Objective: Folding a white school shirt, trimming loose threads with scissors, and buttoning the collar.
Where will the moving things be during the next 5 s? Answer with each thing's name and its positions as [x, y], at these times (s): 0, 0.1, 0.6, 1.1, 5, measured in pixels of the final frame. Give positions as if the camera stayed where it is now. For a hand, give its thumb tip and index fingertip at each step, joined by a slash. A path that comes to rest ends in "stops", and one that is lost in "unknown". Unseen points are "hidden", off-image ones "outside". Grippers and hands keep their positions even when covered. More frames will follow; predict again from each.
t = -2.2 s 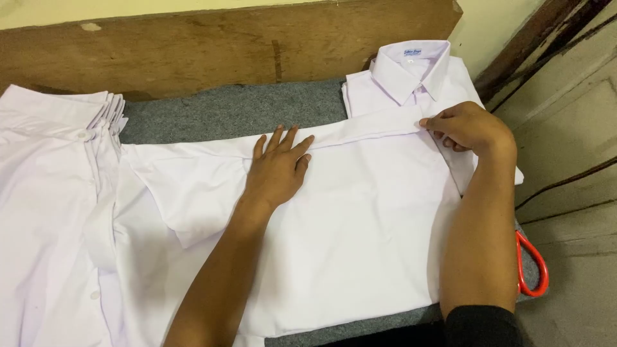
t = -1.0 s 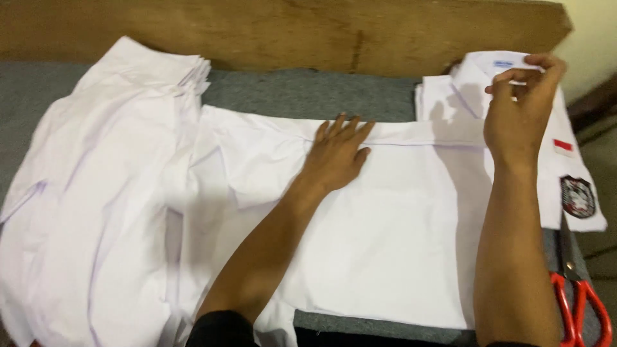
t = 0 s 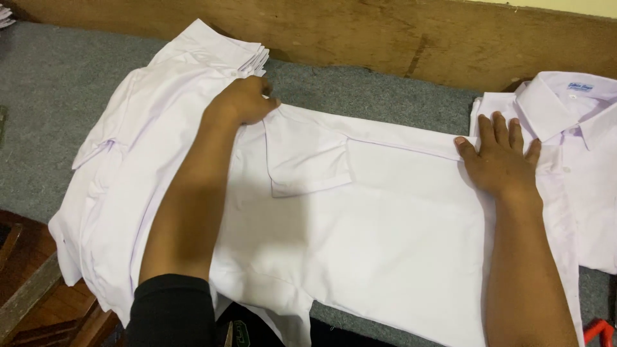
white short-sleeved school shirt: [371, 222] [370, 220] [367, 220] [368, 219] [384, 198]
left hand: [277, 101]/[269, 94] [269, 105]/[268, 101] [267, 110]/[268, 101] [342, 135]/[341, 126] [244, 203]/[245, 164]

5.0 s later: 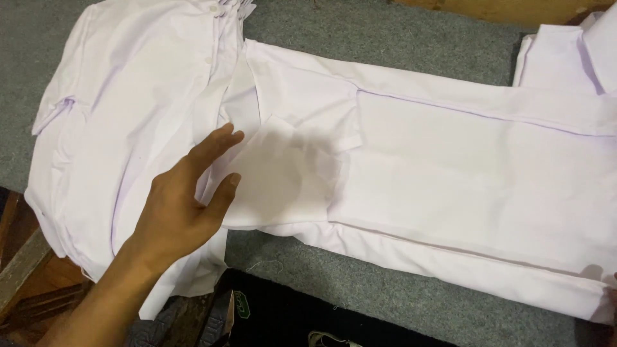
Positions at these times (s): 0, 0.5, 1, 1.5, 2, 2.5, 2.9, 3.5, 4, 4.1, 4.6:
white short-sleeved school shirt: [405, 173] [403, 171] [402, 174] [396, 172] [385, 170] [392, 175] [403, 171] [406, 176] [405, 176] [407, 173] [413, 175]
left hand: [231, 180]/[229, 131] [223, 189]/[217, 173] [236, 186]/[227, 160] [218, 184]/[198, 154] [263, 232]/[263, 201] [275, 263]/[241, 205] [271, 258]/[243, 208] [311, 230]/[307, 178] [259, 163]/[254, 123] [253, 154]/[250, 123] [291, 192]/[293, 161]

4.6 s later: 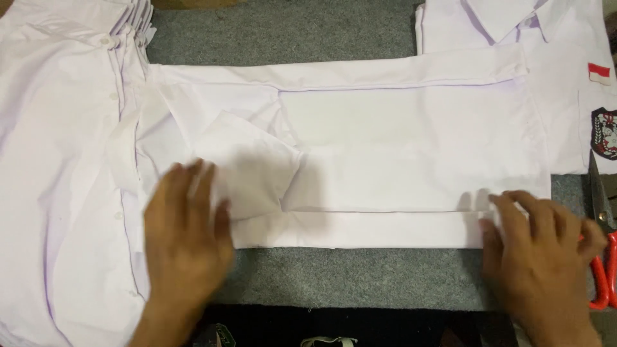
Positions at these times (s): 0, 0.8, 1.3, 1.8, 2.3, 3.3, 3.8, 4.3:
left hand: [228, 202]/[219, 171] [265, 279]/[220, 222] [234, 263]/[179, 223] [154, 230]/[142, 214] [151, 230]/[159, 210] [168, 279]/[173, 275] [296, 290]/[289, 246] [232, 252]/[233, 235]
right hand: [480, 226]/[493, 201] [474, 259]/[522, 212] [443, 265]/[465, 218] [443, 260]/[465, 216] [442, 261]/[464, 216] [439, 265]/[461, 215] [440, 266]/[462, 213] [438, 261]/[467, 201]

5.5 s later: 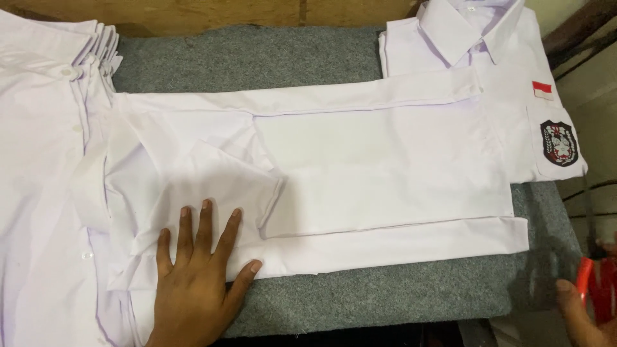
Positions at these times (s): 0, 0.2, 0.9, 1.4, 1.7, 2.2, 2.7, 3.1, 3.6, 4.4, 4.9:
red-handled scissors: [593, 262] [545, 171] [320, 42] [326, 40] stops
left hand: [256, 264]/[237, 211] [256, 262]/[237, 210] [255, 261]/[233, 209] [288, 230]/[284, 192] [271, 154]/[256, 121] [195, 151]/[198, 127] [206, 147]/[200, 129] [179, 133]/[188, 118] [278, 173]/[270, 133] [266, 167]/[275, 137] [237, 166]/[234, 144]
right hand: [560, 279]/[591, 251] [524, 221]/[557, 154] [330, 58]/[310, 39] [352, 188]/[351, 135] [340, 213]/[337, 167] [306, 195]/[298, 171] [309, 195]/[303, 172] [312, 193]/[308, 175] [296, 263]/[277, 214] [350, 151]/[368, 111] [329, 200]/[314, 157]

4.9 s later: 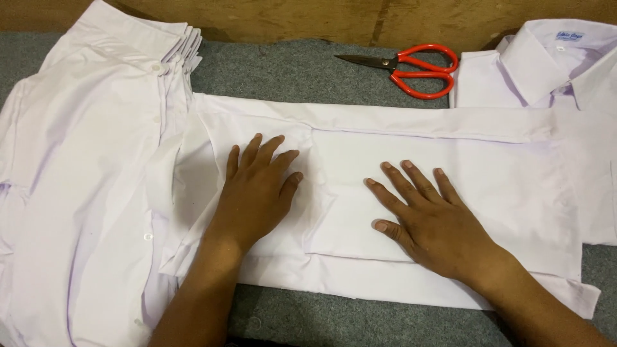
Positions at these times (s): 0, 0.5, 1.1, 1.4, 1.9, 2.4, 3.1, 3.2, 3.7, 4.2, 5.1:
white short-sleeved school shirt: [366, 198] [368, 199] [364, 202] [367, 202] [372, 206] [374, 209] [372, 211] [368, 213] [368, 211] [367, 201] [366, 204]
left hand: [294, 177]/[294, 155] [272, 163]/[273, 141] [263, 152]/[259, 151] [266, 152]/[254, 153] [290, 203]/[275, 172] [331, 308]/[313, 249] [296, 311]/[265, 253] [293, 313]/[261, 255] [291, 312]/[248, 255] [180, 265]/[180, 262] [177, 247]/[154, 233]
right hand: [379, 226]/[370, 180] [383, 221]/[380, 175] [299, 259]/[288, 207] [305, 260]/[295, 209] [318, 239]/[317, 188] [319, 195]/[329, 197] [286, 275]/[272, 216] [295, 259]/[283, 202] [252, 222]/[239, 173] [261, 206]/[254, 160] [259, 205]/[258, 160]

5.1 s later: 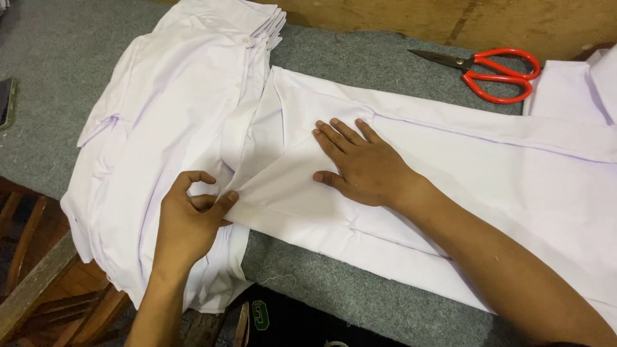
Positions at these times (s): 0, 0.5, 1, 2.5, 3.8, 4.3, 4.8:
white short-sleeved school shirt: [415, 193] [414, 196] [422, 193] [410, 191] [426, 192] [433, 183] [475, 182]
left hand: [237, 195]/[219, 181] [251, 172]/[222, 147] [225, 128]/[211, 124] [397, 114]/[375, 87] [271, 100]/[251, 92] [280, 71]/[264, 65] [390, 57]/[401, 20]
right hand: [313, 174]/[317, 135] [314, 173]/[318, 135] [316, 174]/[317, 130] [519, 128]/[549, 104] outside outside outside

